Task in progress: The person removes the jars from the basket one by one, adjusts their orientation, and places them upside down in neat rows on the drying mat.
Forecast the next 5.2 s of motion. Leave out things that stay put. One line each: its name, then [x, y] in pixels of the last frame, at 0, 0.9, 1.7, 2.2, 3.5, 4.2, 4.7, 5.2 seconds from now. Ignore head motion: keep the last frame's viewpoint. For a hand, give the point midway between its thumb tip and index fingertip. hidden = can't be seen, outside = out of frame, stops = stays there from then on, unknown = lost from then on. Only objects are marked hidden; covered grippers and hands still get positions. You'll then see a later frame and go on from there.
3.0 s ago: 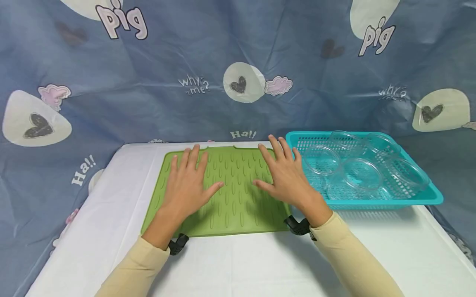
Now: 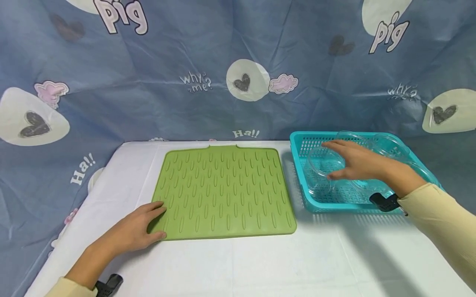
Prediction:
clear plastic jar: [324, 170] [323, 169] [323, 168] [326, 164] [333, 136] [312, 125] [273, 129] [236, 146]
right hand: [317, 161] [319, 162] [316, 162] [318, 156] [328, 125] [308, 112] [267, 118] [231, 135]

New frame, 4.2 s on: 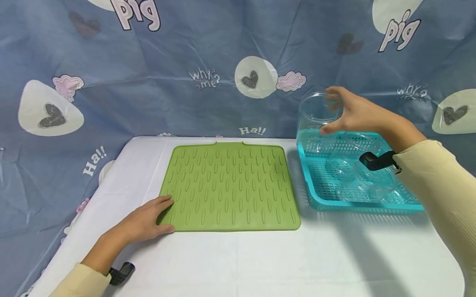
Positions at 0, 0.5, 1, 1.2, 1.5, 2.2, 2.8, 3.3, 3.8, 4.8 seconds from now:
clear plastic jar: [319, 122] [281, 125] [245, 141] [240, 146] [238, 148] [235, 148] [233, 149] [233, 150] [233, 151] [231, 163]
right hand: [315, 110] [274, 115] [238, 131] [234, 136] [231, 140] [228, 140] [225, 141] [224, 146] [222, 149] [215, 165]

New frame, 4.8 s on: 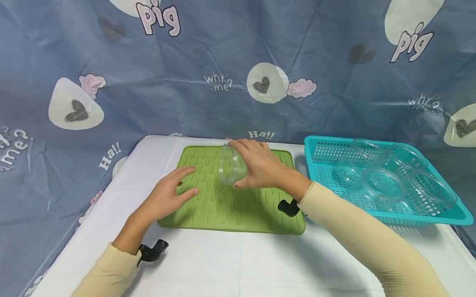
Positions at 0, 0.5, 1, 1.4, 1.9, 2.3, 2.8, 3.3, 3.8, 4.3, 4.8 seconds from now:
clear plastic jar: [240, 164] [235, 167] [232, 170] [231, 174] [229, 179] [229, 179] [228, 179] [227, 181] [225, 180] [235, 170] [241, 165]
left hand: [192, 179] [208, 168] [216, 166] [214, 169] [205, 175] [204, 174] [202, 172] [201, 174] [197, 178] [177, 202] [173, 210]
right hand: [225, 165] [222, 168] [219, 172] [217, 175] [225, 179] [228, 178] [241, 179] [240, 182] [240, 181] [247, 167] [248, 159]

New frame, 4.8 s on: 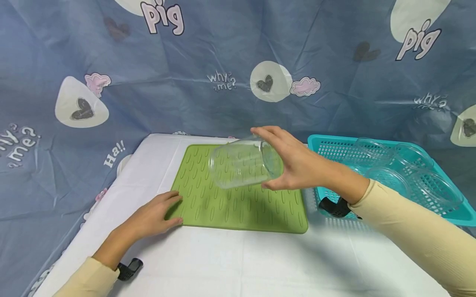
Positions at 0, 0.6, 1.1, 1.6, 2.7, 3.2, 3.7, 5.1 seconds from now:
clear plastic jar: [244, 163] [245, 155] [240, 156] [230, 151] [214, 147] [207, 145] [204, 144] [202, 147]
right hand: [251, 158] [248, 150] [241, 151] [232, 144] [212, 138] [204, 135] stops

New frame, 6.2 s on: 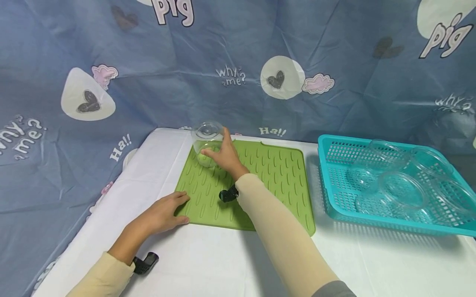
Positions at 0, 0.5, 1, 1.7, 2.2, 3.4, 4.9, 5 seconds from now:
right hand: [208, 138] [208, 139] [214, 133] [224, 155] [288, 173] [383, 178] [383, 188] [384, 188]

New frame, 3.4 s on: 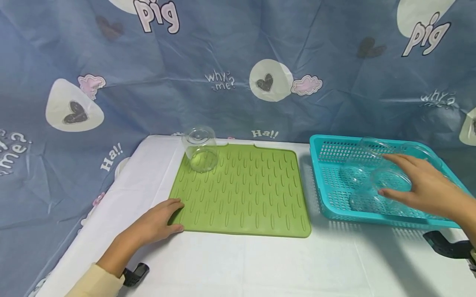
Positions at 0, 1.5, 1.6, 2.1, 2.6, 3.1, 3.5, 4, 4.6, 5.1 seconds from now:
clear plastic jar: [383, 192] [382, 192] [382, 191] [383, 187] [390, 181] [403, 158] [402, 149] [392, 122] [353, 115] [320, 120]
right hand: [374, 175] [375, 185] [376, 186] [380, 181] [390, 169] [404, 146] [403, 137] [391, 110] [351, 105] [315, 110]

